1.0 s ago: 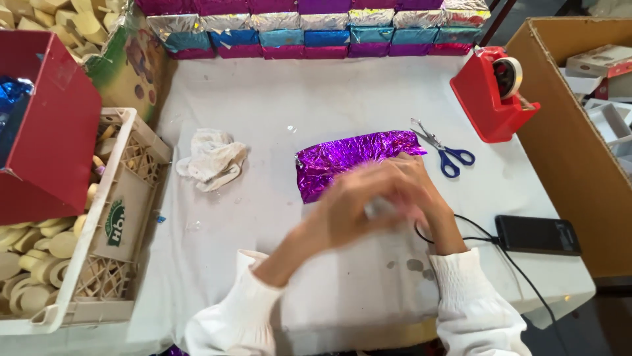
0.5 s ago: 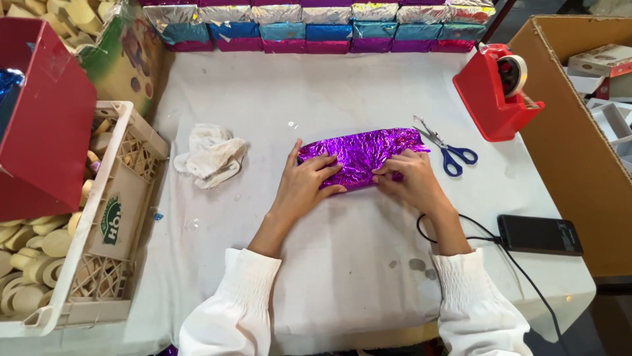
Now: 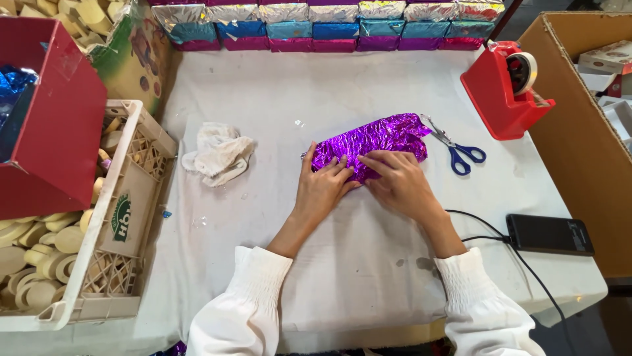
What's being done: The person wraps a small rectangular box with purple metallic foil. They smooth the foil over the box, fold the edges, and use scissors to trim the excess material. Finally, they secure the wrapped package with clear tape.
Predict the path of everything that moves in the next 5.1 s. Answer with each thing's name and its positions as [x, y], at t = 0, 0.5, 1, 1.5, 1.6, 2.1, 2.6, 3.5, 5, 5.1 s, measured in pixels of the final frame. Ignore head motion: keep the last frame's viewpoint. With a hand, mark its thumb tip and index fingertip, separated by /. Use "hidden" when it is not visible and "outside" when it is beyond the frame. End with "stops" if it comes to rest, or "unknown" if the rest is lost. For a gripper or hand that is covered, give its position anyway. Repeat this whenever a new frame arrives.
right hand: [369, 181]/[361, 160] [365, 180]/[359, 166] [370, 185]/[361, 165] [368, 180]/[365, 173] [368, 180]/[365, 173] [385, 167]/[385, 158] [574, 114]/[579, 110] [539, 88]/[539, 94] [537, 112]/[554, 111] [536, 111]/[550, 112]

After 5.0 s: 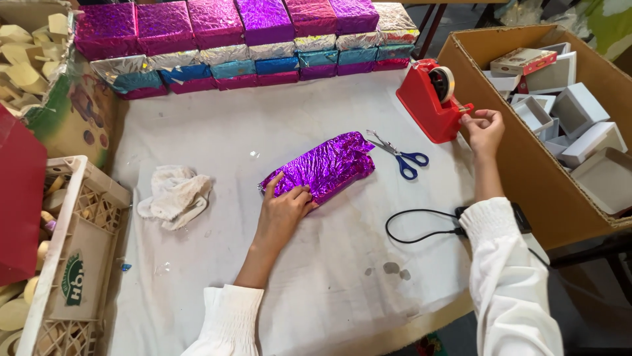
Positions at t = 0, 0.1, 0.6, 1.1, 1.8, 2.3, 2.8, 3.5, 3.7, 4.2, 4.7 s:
right hand: [464, 115]/[477, 113] [463, 115]/[474, 114] [461, 117]/[471, 117] [322, 182]/[325, 173] [313, 184]/[321, 177] [313, 186]/[317, 182] [311, 190]/[323, 184] [314, 190]/[324, 185] stops

